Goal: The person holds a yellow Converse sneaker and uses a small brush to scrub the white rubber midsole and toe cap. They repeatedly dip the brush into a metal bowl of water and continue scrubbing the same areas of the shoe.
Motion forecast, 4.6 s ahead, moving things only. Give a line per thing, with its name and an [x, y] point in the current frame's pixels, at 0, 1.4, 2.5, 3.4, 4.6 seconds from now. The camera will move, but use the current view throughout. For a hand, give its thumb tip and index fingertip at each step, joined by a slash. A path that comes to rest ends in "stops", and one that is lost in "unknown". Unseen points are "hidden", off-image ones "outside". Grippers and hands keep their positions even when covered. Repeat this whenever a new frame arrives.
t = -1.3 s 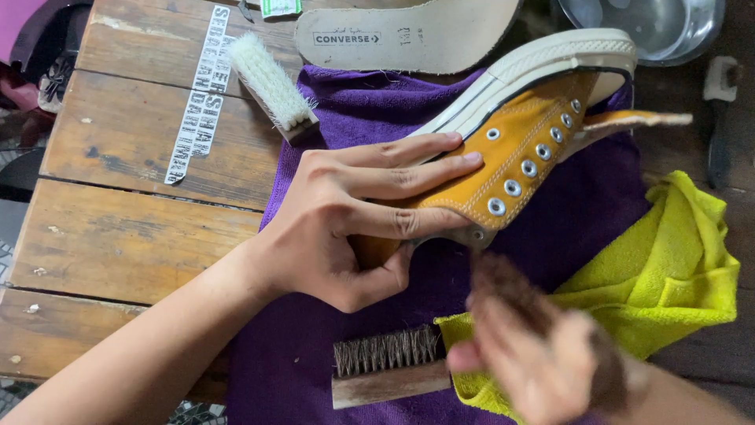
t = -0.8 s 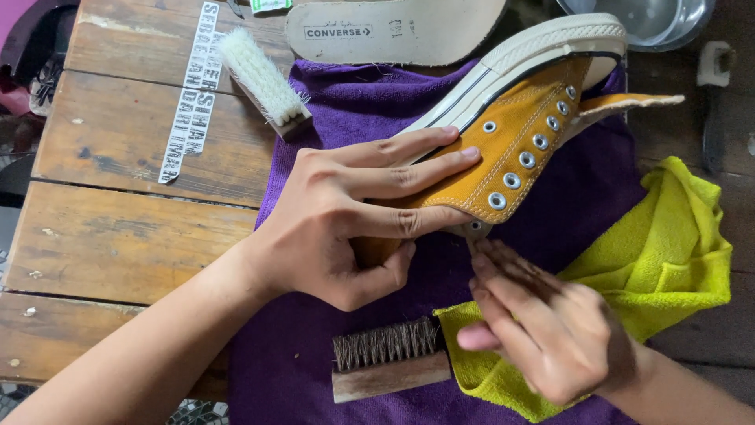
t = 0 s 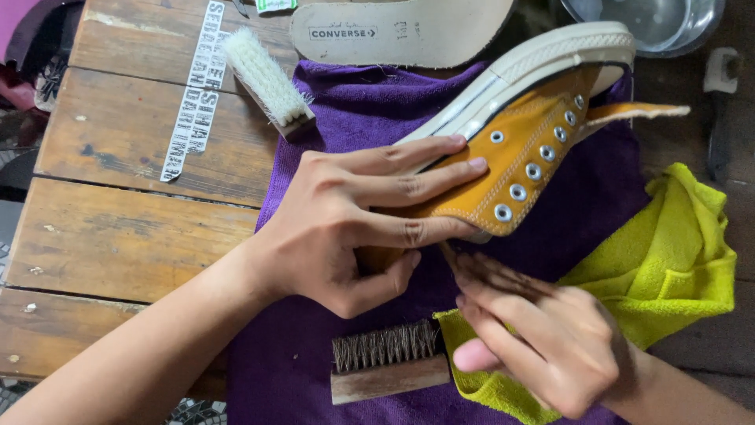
yellow Converse sneaker: [505, 146] [507, 143] [490, 134] [492, 134] [494, 139]
bamboo toothbrush: [478, 277] [482, 274] [481, 263] [476, 270] [436, 286]
left hand: [407, 239]/[479, 232] [403, 238]/[479, 231] [391, 231]/[461, 206] [398, 231]/[466, 209] [408, 241]/[472, 230]
right hand: [456, 355]/[469, 307] [431, 355]/[465, 300] [398, 314]/[444, 267] [398, 320]/[438, 273] [419, 406]/[441, 328]

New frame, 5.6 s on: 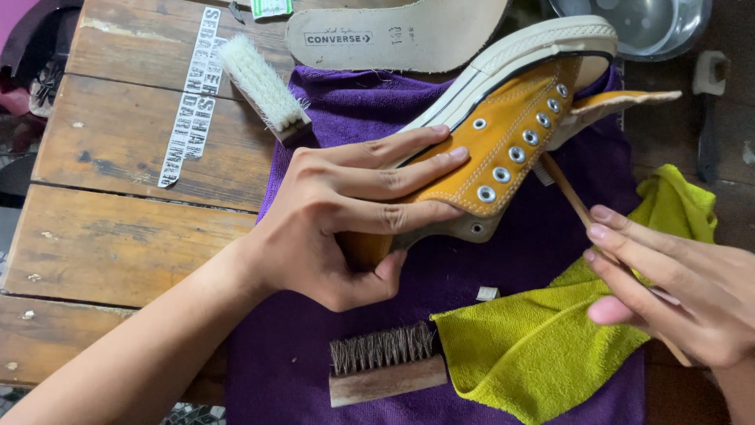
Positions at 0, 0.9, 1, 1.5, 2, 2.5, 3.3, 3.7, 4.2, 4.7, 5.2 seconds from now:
yellow Converse sneaker: [487, 139] [474, 137] [473, 136] [502, 147] [487, 143] [496, 150] [496, 162] [500, 159] [507, 162] [487, 145] [454, 130]
bamboo toothbrush: [602, 236] [646, 165] [613, 170] stops
yellow microfiber cloth: [572, 313] [572, 313] [572, 313] [612, 318] [652, 251] [656, 249] [629, 246] [621, 245] [623, 253] [584, 254] [590, 294]
left hand: [398, 243]/[466, 212] [376, 244]/[447, 194] [376, 243]/[448, 189] [409, 248]/[480, 218] [399, 246]/[476, 213] [403, 253]/[487, 222] [405, 253]/[483, 240] [416, 251]/[490, 235] [411, 251]/[488, 240] [418, 242]/[477, 214] [401, 215]/[446, 163]
right hand: [591, 309]/[590, 260] [671, 167]/[710, 123] [674, 183]/[705, 165] [504, 338]/[509, 326] [528, 198]/[535, 214] [480, 198]/[514, 216] [471, 225]/[475, 175] [450, 247]/[448, 251] [448, 287]/[427, 280] [614, 246]/[582, 218] [551, 372]/[515, 345]

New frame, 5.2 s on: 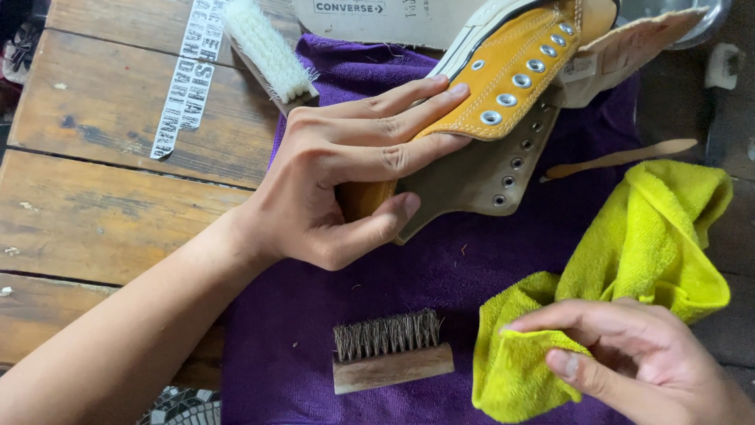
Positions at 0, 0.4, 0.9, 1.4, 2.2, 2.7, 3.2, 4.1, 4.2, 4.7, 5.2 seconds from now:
yellow Converse sneaker: [474, 104] [491, 98] [500, 110] [499, 111] [517, 121] [521, 122] [520, 123] [516, 116] [516, 114] [512, 113] [509, 113]
bamboo toothbrush: [618, 158] [616, 156] [603, 169] [563, 228] [576, 214] [561, 232] [574, 213] [555, 230] [554, 230] [552, 226] hidden
yellow microfiber cloth: [608, 277] [573, 258] stops
left hand: [413, 194]/[464, 139] [409, 202]/[473, 160] [413, 205]/[480, 190] [410, 207]/[479, 195] [428, 218]/[491, 209] [432, 216]/[493, 208] [430, 215]/[493, 209] [418, 204]/[493, 201] [417, 204]/[493, 197] [415, 202]/[487, 198] [411, 202]/[483, 196]
right hand: [550, 358]/[515, 331] [652, 168]/[635, 163] [617, 177]/[619, 168] [564, 248]/[555, 226] [532, 216]/[539, 224] [512, 238]/[530, 236] [532, 217]/[546, 216] [513, 228]/[518, 223] [530, 201]/[543, 208] [513, 218]/[527, 223] [534, 185]/[552, 205]

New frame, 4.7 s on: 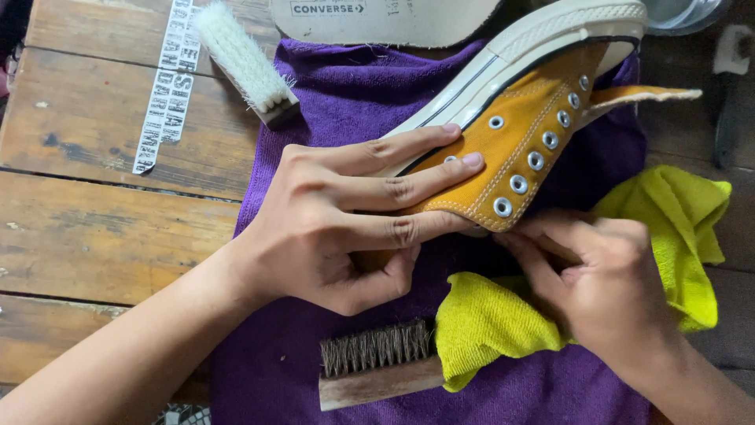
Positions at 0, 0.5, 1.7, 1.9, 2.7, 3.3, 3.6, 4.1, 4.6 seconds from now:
right hand: [514, 231]/[529, 237] [536, 197]/[555, 218] [529, 221]/[539, 227] [514, 228]/[523, 231] [525, 246]/[520, 233] [489, 241]/[481, 223] [495, 241]/[485, 221] [514, 245]/[507, 226] [508, 237]/[508, 233]

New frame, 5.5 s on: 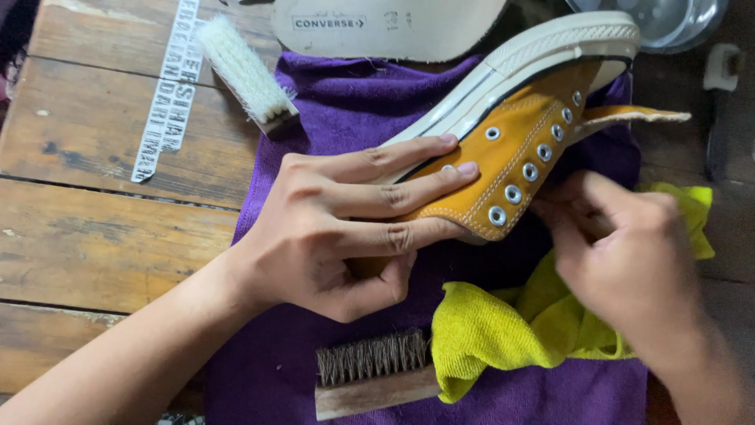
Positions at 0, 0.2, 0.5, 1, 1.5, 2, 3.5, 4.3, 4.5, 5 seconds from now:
yellow Converse sneaker: [498, 144] [490, 134] [490, 131] [486, 145] [483, 142] [478, 115] [454, 116] stops
bamboo toothbrush: hidden hidden hidden hidden hidden [552, 236] [682, 26] [682, 26] [681, 28] [740, 35]
left hand: [397, 234]/[474, 230] [395, 229]/[467, 215] [397, 228]/[468, 210] [398, 227]/[470, 216] [399, 221]/[468, 205] [390, 214]/[459, 191] [377, 212]/[425, 165] [375, 210]/[422, 163] [374, 208]/[422, 161] [379, 212]/[422, 170]
right hand: [532, 217]/[550, 235] [515, 223]/[526, 230] [525, 210]/[540, 230] [548, 185]/[560, 188] [528, 205]/[530, 198] [549, 250]/[554, 239] [685, 54]/[689, 47] [682, 52]/[686, 47] [683, 52]/[684, 47] [733, 56]/[741, 43]

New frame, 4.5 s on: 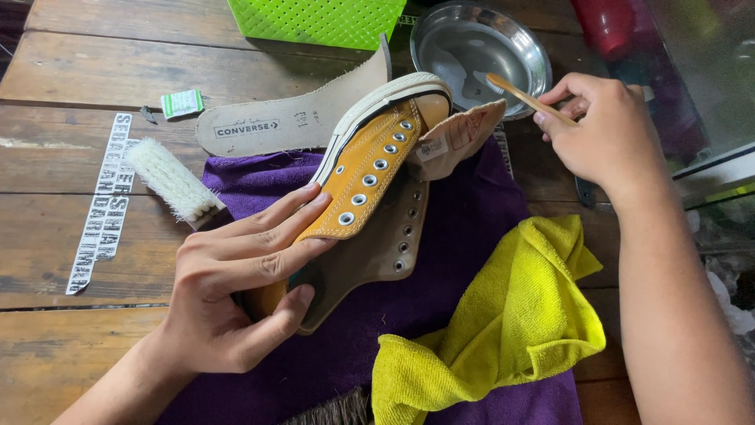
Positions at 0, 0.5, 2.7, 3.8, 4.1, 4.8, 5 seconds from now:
yellow Converse sneaker: [354, 198] [356, 197] [335, 202] [360, 203] stops
bamboo toothbrush: [531, 102] [570, 102] [527, 217] hidden hidden hidden [471, 262]
left hand: [304, 281]/[335, 238] [308, 284]/[337, 244] [291, 286]/[286, 158] [327, 294]/[329, 187] [329, 295]/[330, 186] [329, 285]/[328, 181] [329, 285]/[330, 181]
right hand: [537, 117]/[537, 114] [571, 117]/[572, 108] [556, 224]/[551, 225] [457, 241]/[476, 240] [454, 250]/[477, 273] [529, 315]/[445, 235] [517, 264]/[478, 239]

